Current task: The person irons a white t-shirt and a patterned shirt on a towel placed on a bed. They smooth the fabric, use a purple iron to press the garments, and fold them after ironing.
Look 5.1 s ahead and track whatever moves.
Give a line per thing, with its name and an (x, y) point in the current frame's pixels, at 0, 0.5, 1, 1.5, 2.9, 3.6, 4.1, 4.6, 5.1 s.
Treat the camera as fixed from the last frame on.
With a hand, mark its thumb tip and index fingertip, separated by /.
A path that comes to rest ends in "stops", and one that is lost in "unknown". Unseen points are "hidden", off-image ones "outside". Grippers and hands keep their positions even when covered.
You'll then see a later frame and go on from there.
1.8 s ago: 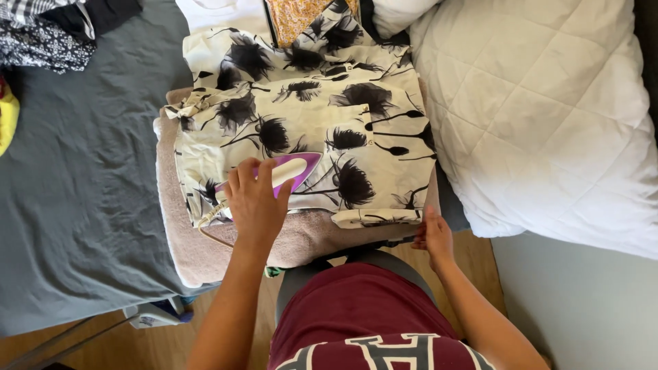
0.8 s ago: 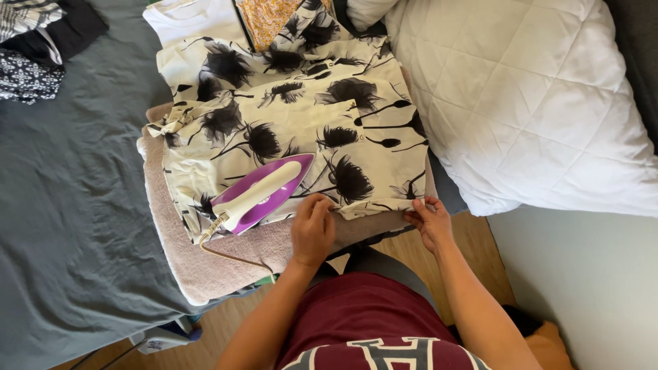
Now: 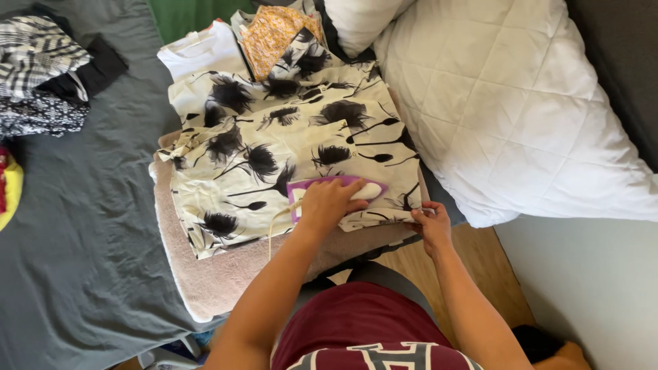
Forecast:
purple and white iron: (331, 196) (201, 227) (163, 235) (159, 243) (151, 256) (151, 256) (153, 246) (230, 235) (249, 224)
cream shirt with black flowers: (293, 152) (281, 143) (281, 143) (281, 143) (290, 173) (296, 168) stops
left hand: (368, 201)/(361, 181) (205, 212)/(188, 210) (163, 215)/(148, 218) (175, 234)/(153, 226) (235, 293)/(248, 273) (173, 249)/(140, 242) (149, 248)/(124, 231) (260, 241)/(257, 216) (273, 227)/(265, 205)
right hand: (412, 209)/(425, 203) (350, 212)/(340, 193) (304, 222)/(276, 213) (309, 225)/(274, 210) (375, 249)/(353, 237) (273, 230)/(262, 207) (256, 228)/(246, 205) (310, 198)/(306, 176) (364, 168)/(368, 151)

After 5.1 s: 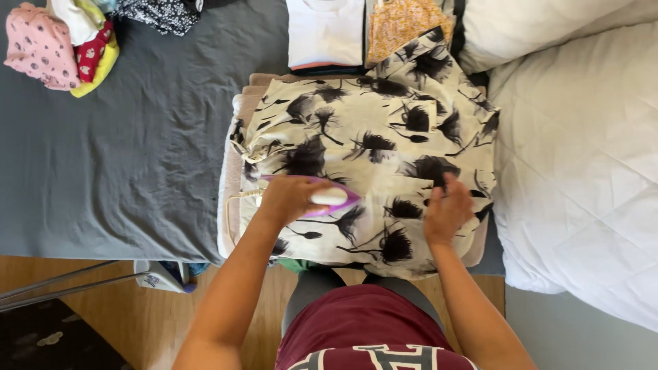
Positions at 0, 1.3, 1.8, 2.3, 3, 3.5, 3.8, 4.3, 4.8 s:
purple and white iron: (308, 196) (391, 174) (426, 191) (343, 186) (246, 197) (288, 183) (287, 187) (235, 202) (235, 204)
left hand: (329, 209)/(330, 185) (409, 174)/(401, 152) (455, 196)/(454, 172) (360, 182)/(344, 165) (256, 185)/(241, 174) (308, 185)/(303, 162) (300, 186)/(296, 166) (246, 192)/(233, 180) (245, 199)/(231, 187)
right hand: (435, 187)/(446, 173) (494, 201)/(490, 212) (495, 200)/(492, 202) (434, 192)/(444, 180) (383, 205)/(388, 174) (363, 214)/(390, 184) (362, 209)/(369, 182) (341, 203)/(341, 177) (334, 200)/(341, 174)

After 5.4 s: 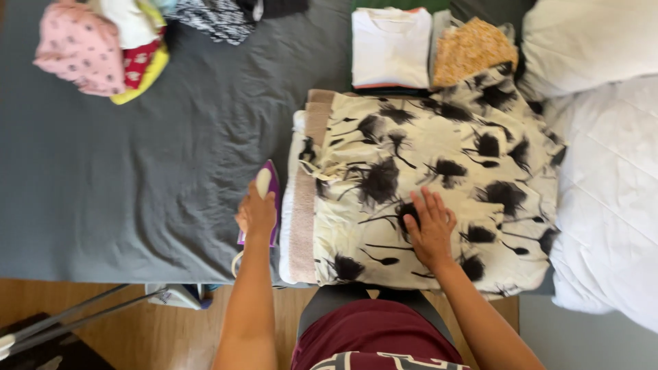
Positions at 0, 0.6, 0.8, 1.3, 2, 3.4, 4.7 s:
purple and white iron: (262, 205) (264, 202) (264, 202) (264, 202) (264, 202) (264, 202) (377, 204)
cream shirt with black flowers: (436, 187) (436, 187) (425, 186) (436, 192) (428, 207) (434, 205) (453, 220)
left hand: (272, 194)/(255, 183) (330, 232)/(304, 233) (326, 235)/(305, 234) (333, 247)/(339, 235) (319, 285)/(318, 267) (341, 121)/(331, 123) (398, 212)/(399, 190)
right hand: (404, 217)/(411, 193) (499, 252)/(510, 237) (518, 257)/(539, 253) (513, 264)/(544, 249) (519, 302)/(511, 263) (389, 192)/(400, 164) (436, 225)/(443, 200)

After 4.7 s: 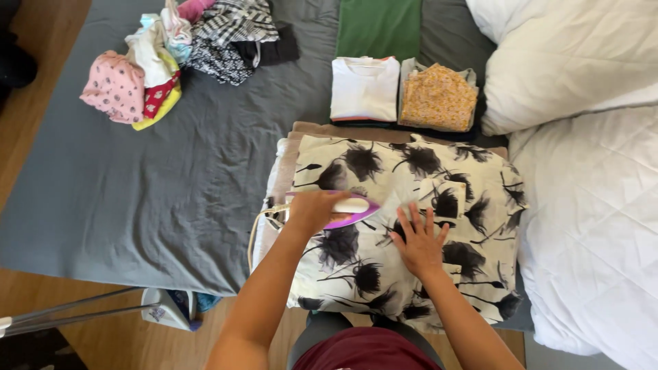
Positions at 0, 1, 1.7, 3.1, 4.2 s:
purple and white iron: (331, 210) (373, 200) (414, 184) (473, 177) (290, 175)
cream shirt with black flowers: (406, 226) (406, 226) (406, 226) (383, 234) (401, 224)
left hand: (347, 215)/(349, 197) (386, 201)/(379, 183) (421, 186)/(415, 164) (491, 174)/(484, 160) (303, 162)/(291, 157)
right hand: (392, 235)/(399, 212) (438, 241)/(442, 216) (473, 223)/(471, 210) (510, 208)/(520, 203) (368, 206)/(373, 184)

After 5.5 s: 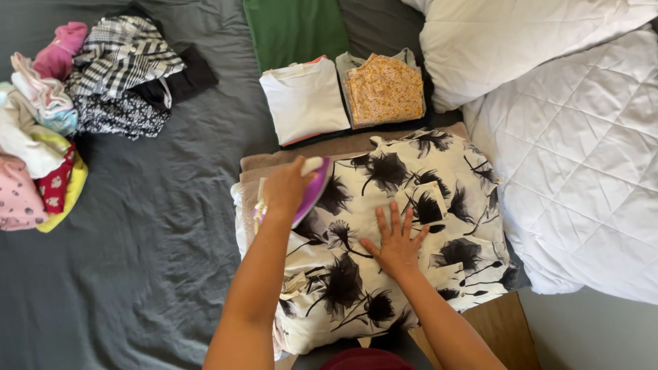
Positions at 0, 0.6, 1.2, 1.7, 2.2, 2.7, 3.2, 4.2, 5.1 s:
purple and white iron: (299, 191) (240, 223) (222, 244) (195, 259) stops
cream shirt with black flowers: (391, 238) (391, 238) (391, 238) (363, 235) (371, 234) (375, 235) (391, 250) (384, 208) (386, 217)
left hand: (312, 176)/(304, 162) (250, 208)/(242, 194) (226, 232)/(212, 225) (256, 217)/(248, 225) (258, 222)/(243, 230) (260, 229)/(245, 234) (237, 214)/(240, 209) (273, 298)/(269, 294) (305, 267)/(291, 244)
right hand: (362, 240)/(379, 209) (338, 254)/(337, 223) (374, 218)/(374, 201) (460, 183)/(462, 179) (473, 173)/(483, 172) (488, 179)/(496, 182) (545, 148)/(542, 153) (521, 236)/(532, 236) (413, 256)/(413, 230)

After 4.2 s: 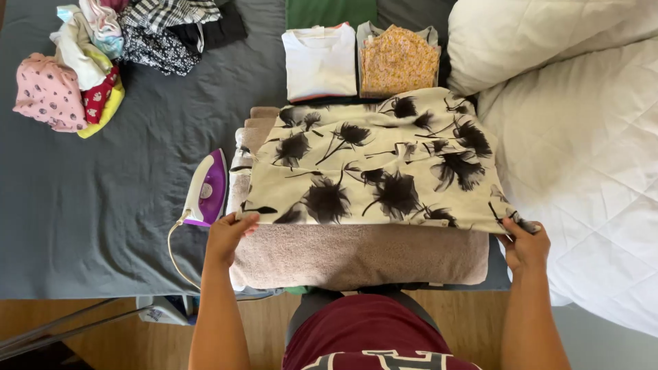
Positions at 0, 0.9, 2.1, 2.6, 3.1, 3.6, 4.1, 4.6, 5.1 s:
purple and white iron: (206, 190) (206, 190) (275, 176) (301, 211) (341, 206) (360, 204) (391, 206) (381, 234) (378, 265)
left hand: (256, 217)/(254, 218) (293, 207)/(285, 184) (279, 176)/(272, 155) (312, 216)/(317, 195) (359, 213)/(361, 188) (373, 206)/(375, 185) (418, 209)/(420, 189) (402, 237)/(405, 218) (398, 277)/(402, 257)
right hand: (510, 220)/(522, 222) (397, 218)/(402, 195) (354, 243)/(355, 221) (360, 247)/(360, 222) (405, 245)/(402, 223) (424, 250)/(422, 225) (446, 228)/(447, 211) (463, 199)/(463, 197) (466, 160)/(477, 153)

